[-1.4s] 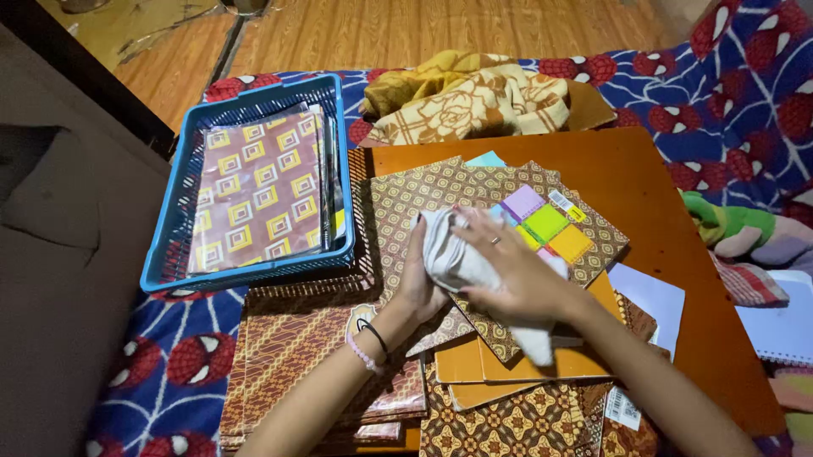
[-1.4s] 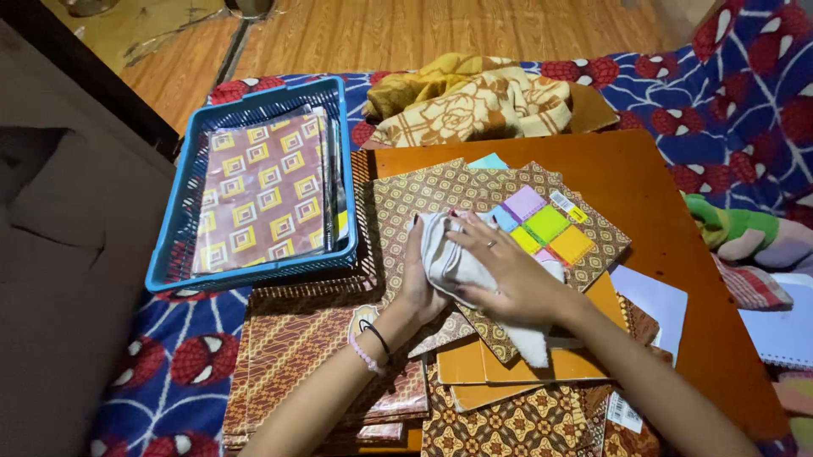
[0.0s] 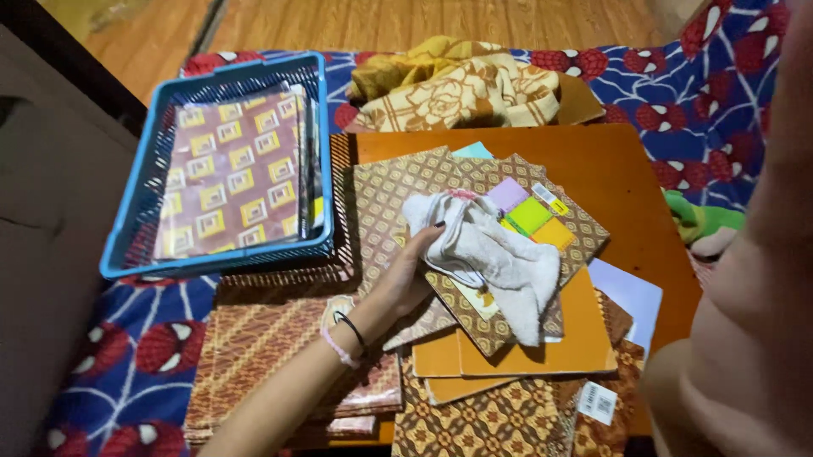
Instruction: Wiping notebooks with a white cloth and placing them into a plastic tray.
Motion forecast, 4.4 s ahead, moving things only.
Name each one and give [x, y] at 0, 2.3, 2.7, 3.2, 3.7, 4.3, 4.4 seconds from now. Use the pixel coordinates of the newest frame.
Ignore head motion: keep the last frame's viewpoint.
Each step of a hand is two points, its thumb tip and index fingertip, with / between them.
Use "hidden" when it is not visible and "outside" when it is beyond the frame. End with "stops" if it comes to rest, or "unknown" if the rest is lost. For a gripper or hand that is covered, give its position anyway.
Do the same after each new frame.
white cloth: [489, 258] [495, 252] [472, 256] [452, 254] [449, 257] [454, 259] [464, 252]
left hand: [439, 227]/[452, 230] [443, 226]/[454, 226] [424, 209]/[444, 218] [400, 216]/[440, 217] [399, 214]/[435, 215] [406, 212]/[436, 218] [407, 211]/[433, 220]

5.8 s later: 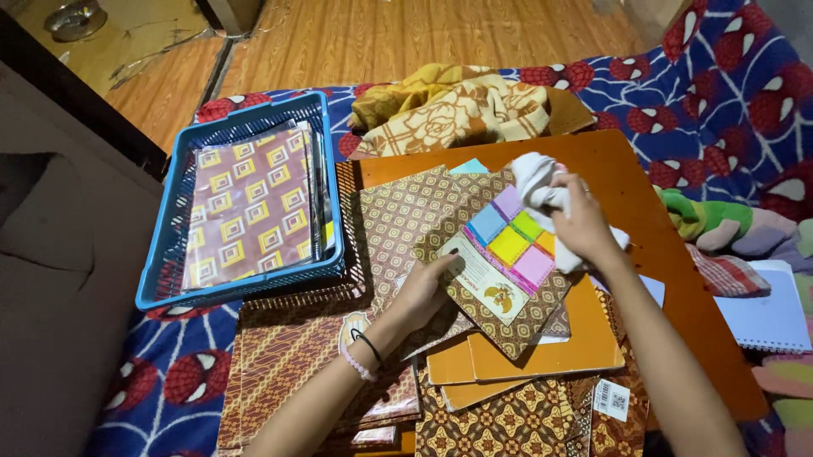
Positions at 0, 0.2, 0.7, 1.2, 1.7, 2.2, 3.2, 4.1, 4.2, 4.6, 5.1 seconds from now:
white cloth: [553, 203] [575, 198] [585, 202] [587, 200] [586, 201] [585, 201] [587, 200] [587, 198] [590, 192] [540, 196] [466, 325]
batik notebook with colored squares on the back: [506, 258] [500, 249] [205, 147] [260, 180] [251, 187] [259, 193] [269, 202] [250, 210] stops
brown batik notebook with white label: [414, 236] [414, 236] [414, 236] [414, 236] [414, 236] [414, 236] [414, 236] [414, 236] [414, 236] [471, 267] [468, 282]
left hand: [457, 264]/[461, 264] [453, 250]/[445, 242] [98, 120]/[59, 114] [271, 191]/[247, 164] [327, 240]/[314, 191] [279, 268]/[294, 212] [289, 242]/[293, 208] [346, 194]/[340, 172] [386, 218]/[385, 187] [467, 296]/[462, 249] [409, 234]/[406, 214]
right hand: [556, 220]/[552, 191] [575, 212]/[576, 183] [586, 211]/[586, 182] [583, 212]/[584, 185] [580, 212]/[583, 186] [580, 212]/[584, 185] [580, 211]/[583, 183] [583, 209]/[585, 181] [590, 202]/[594, 173] [538, 212]/[547, 176] [477, 342]/[444, 338]

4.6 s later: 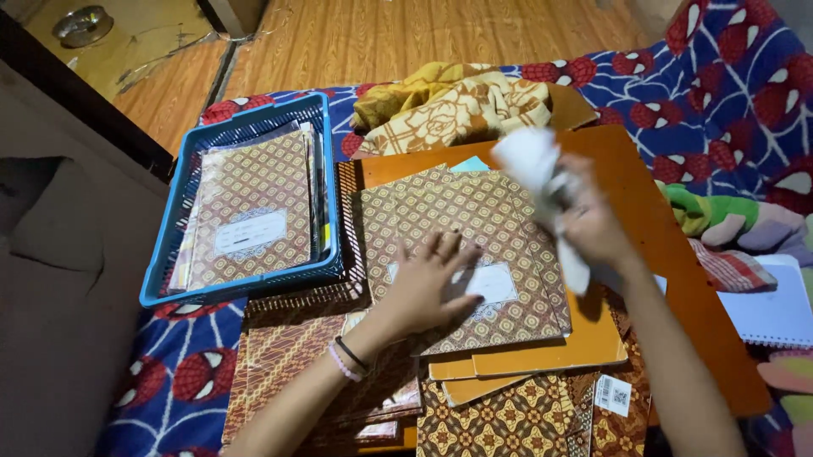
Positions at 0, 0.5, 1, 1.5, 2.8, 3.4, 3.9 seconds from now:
white cloth: [544, 188] [470, 319] [470, 253] [498, 217] [521, 220] [496, 309] [499, 310]
brown batik notebook with white label: [473, 260] [470, 276] [475, 291] [483, 284] [499, 277] stops
left hand: [472, 289]/[466, 243] [413, 229]/[409, 209] [408, 220]/[427, 231] [412, 227]/[419, 224] [444, 239]/[429, 226] [437, 240]/[424, 229] [438, 243]/[425, 233]
right hand: [542, 204]/[551, 167] [482, 335]/[448, 331] [479, 269]/[445, 253] [510, 235]/[476, 203] [549, 242]/[511, 216] [530, 317]/[487, 338] [531, 310]/[488, 328]

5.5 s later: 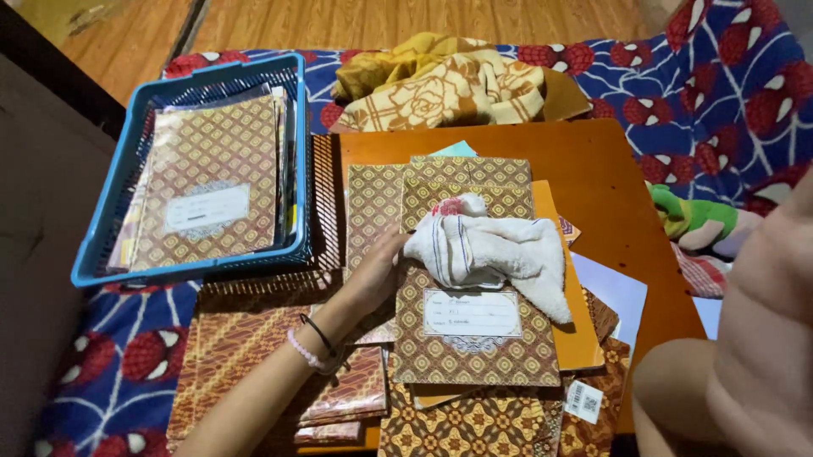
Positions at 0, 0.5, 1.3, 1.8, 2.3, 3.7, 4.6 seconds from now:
white cloth: [489, 251] [489, 251] [478, 241] [441, 270] [444, 282] [459, 302] [483, 241]
left hand: [415, 238]/[410, 223] [422, 238]/[424, 225] [417, 231]/[423, 223] [395, 221]/[424, 231] [392, 208]/[407, 224] [398, 222]/[409, 221] [418, 232]/[422, 224]

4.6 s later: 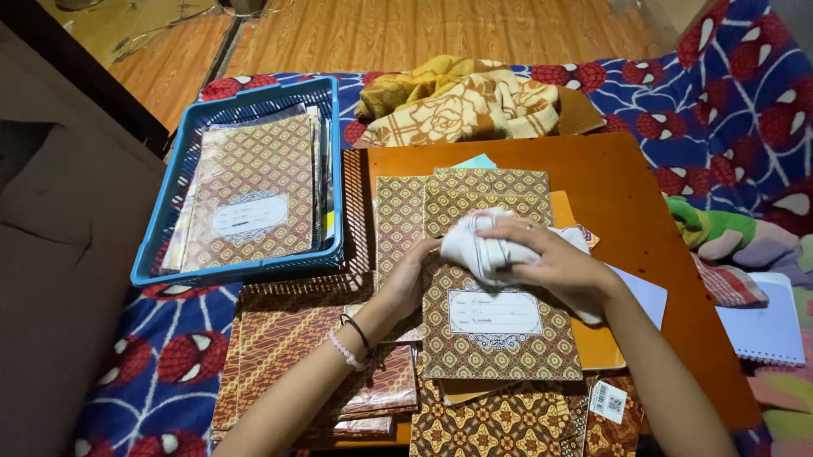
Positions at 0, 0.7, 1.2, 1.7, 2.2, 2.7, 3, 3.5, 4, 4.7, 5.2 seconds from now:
white cloth: [502, 251] [501, 247] [498, 249] [495, 250] [482, 270] [477, 288] [496, 271] [506, 256] [509, 251] [525, 232] [534, 225]
left hand: [440, 241]/[443, 233] [435, 243]/[442, 234] [431, 243]/[436, 235] [426, 234]/[449, 237] [429, 239]/[448, 241] [433, 241]/[440, 239] [435, 242]/[437, 248] [436, 243]/[442, 241] [431, 237]/[441, 242] [422, 236]/[430, 234] [426, 232]/[432, 237]
right hand: [507, 278]/[476, 238] [497, 269]/[476, 231] [491, 274]/[472, 236] [493, 274]/[464, 236] [483, 296]/[449, 262] [485, 306]/[454, 286] [499, 303]/[474, 272] [491, 287]/[475, 246] [503, 265]/[483, 226] [509, 253]/[498, 213] [519, 236]/[510, 196]

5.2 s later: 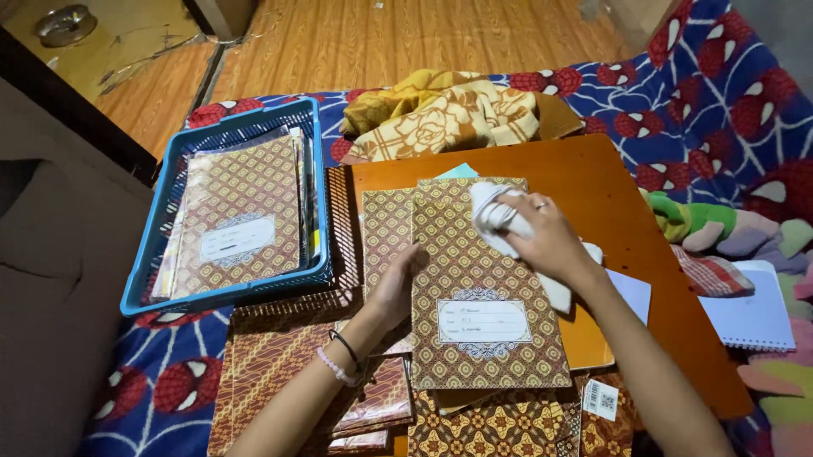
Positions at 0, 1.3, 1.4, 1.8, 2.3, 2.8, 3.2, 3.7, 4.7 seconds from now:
white cloth: [518, 231] [548, 223] [547, 224] [545, 224] stops
brown batik notebook with white label: [485, 286] [341, 174] [266, 144] [249, 210] [251, 211] [276, 213] [275, 206] [264, 213] [274, 214]
blue plastic tray: [235, 209] [235, 209] [235, 209] [235, 209] [250, 207] [273, 207] stops
left hand: [414, 243]/[421, 247] [251, 157]/[246, 150] [183, 129]/[167, 95] [218, 179]/[193, 145] [363, 200]/[337, 194] [396, 201]/[365, 199] [347, 204]/[327, 180] [349, 207]/[343, 184] [419, 279]/[435, 244]
right hand: [504, 242]/[493, 204] [534, 235]/[535, 191] [535, 234]/[535, 193] stops

